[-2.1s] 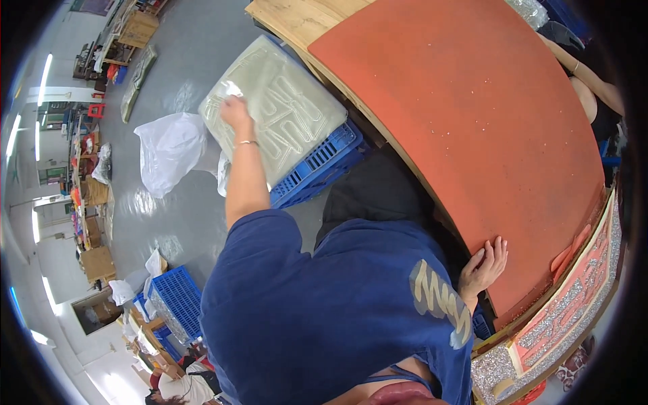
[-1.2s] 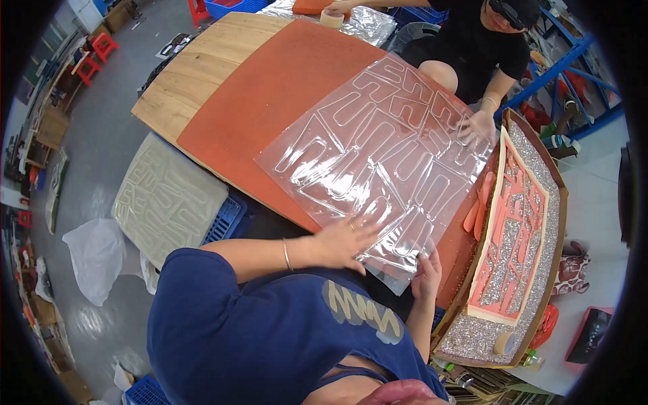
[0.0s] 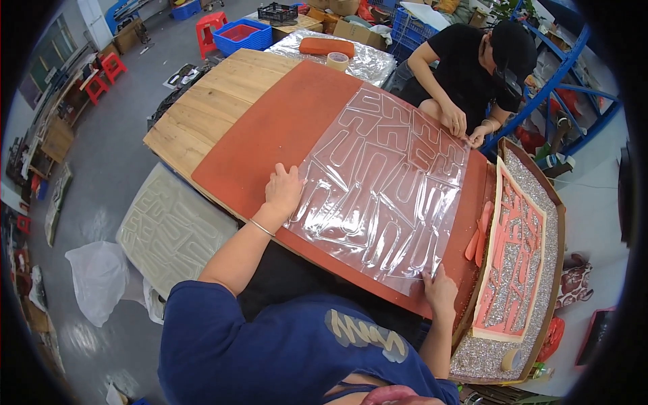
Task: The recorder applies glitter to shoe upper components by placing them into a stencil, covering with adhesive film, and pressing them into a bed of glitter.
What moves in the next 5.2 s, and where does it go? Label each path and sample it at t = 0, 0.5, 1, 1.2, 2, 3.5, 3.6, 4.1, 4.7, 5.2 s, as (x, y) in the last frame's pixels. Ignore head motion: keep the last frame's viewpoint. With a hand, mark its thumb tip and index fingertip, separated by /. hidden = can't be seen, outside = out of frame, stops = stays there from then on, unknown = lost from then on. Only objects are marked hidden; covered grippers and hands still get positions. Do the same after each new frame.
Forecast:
left hand: (305, 185)/(291, 173) (366, 187)/(350, 159) (358, 181)/(347, 162) unknown
right hand: (427, 273)/(445, 261) (412, 203)/(421, 188) (415, 201)/(422, 189) (417, 202)/(423, 190) (420, 202)/(423, 194) (415, 204)/(418, 197) (415, 204)/(417, 196) (409, 203)/(412, 196) (405, 194)/(415, 181) (398, 181)/(412, 178)

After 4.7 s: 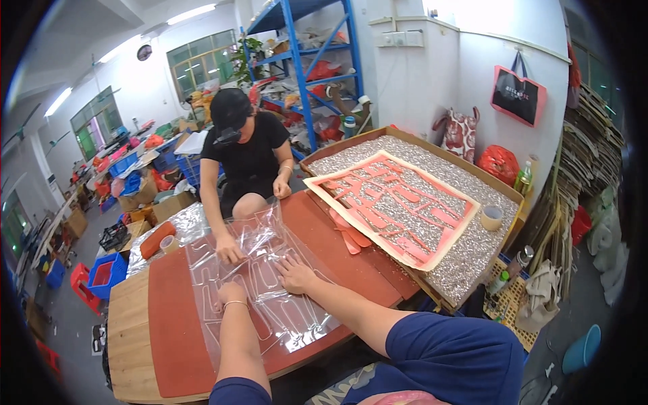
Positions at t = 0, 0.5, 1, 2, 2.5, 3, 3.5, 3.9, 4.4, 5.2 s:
left hand: (240, 286)/(231, 289) (230, 292)/(222, 283) (234, 292)/(225, 280) (211, 261)/(206, 260) unknown
right hand: (279, 277)/(276, 262) (267, 276)/(274, 264) (239, 252)/(232, 230) (246, 263)/(237, 254) (248, 270)/(240, 262) (250, 273)/(241, 265) (251, 277)/(240, 268) (249, 274)/(240, 266) stops

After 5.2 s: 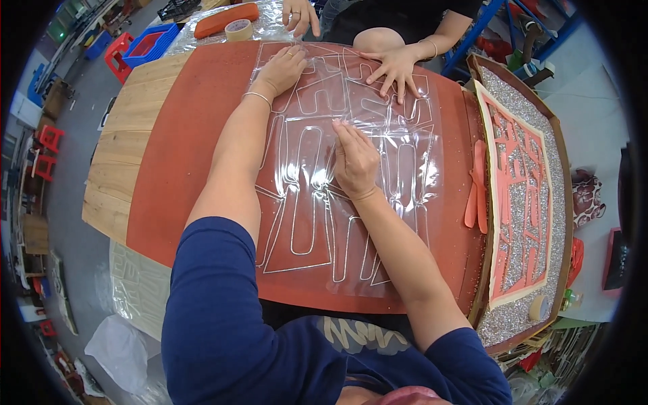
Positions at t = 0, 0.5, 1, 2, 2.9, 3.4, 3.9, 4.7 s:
thin transparent backing film: hidden hidden hidden hidden (334, 153) (340, 150) (323, 190) (310, 355)
left hand: (301, 67)/(304, 59) (301, 64)/(300, 61) (297, 62)/(295, 61) (294, 50)/(304, 36) (288, 54)/(289, 50) (288, 69)/(286, 67) (248, 137)/(248, 130) (182, 318)/(173, 317)
right hand: (340, 138)/(338, 121) (339, 137)/(337, 120) (342, 135)/(341, 121) (357, 135)/(355, 121) (359, 136)/(356, 123) (339, 147)/(335, 139) (407, 220)/(401, 203) outside

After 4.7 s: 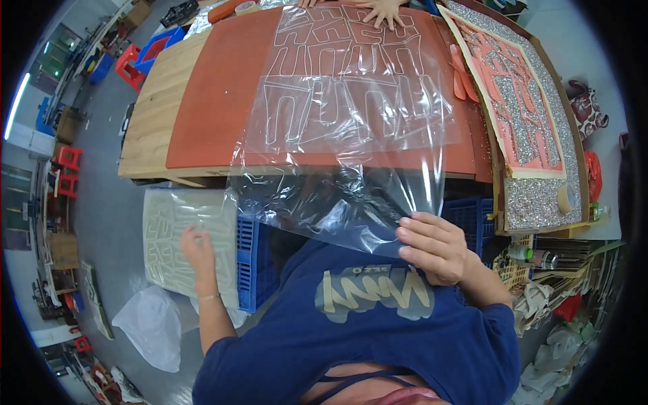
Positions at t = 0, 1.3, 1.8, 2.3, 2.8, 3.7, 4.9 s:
thin transparent backing film: (339, 172) (251, 188) (196, 212) (164, 267) (173, 253) (169, 292) (169, 120)
left hand: (216, 228)/(208, 228) (193, 267)/(198, 243) (109, 285)/(115, 270) (168, 382)/(176, 380) (140, 259)/(173, 259) (171, 369)/(177, 372) (146, 58)/(140, 62)
right hand: (409, 255)/(399, 244) (431, 114)/(412, 92) (329, 226)/(328, 196) (253, 301)/(243, 286) (257, 304)/(256, 299) (231, 330)/(227, 329) (210, 123)/(212, 122)

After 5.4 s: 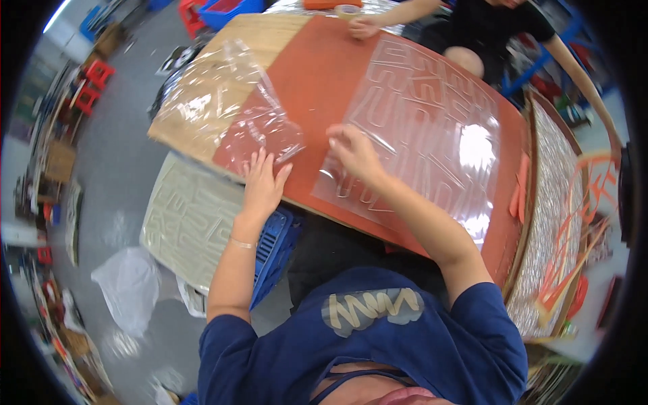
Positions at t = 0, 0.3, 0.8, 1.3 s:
thin transparent backing film: (231, 109) (251, 118) stops
left hand: (286, 170)/(269, 155) (327, 233)/(328, 215) (316, 248)/(308, 249) (326, 253)/(319, 254)
right hand: (333, 145)/(330, 139) (427, 289)/(424, 285) (419, 306)/(424, 307) (455, 299)/(461, 295)

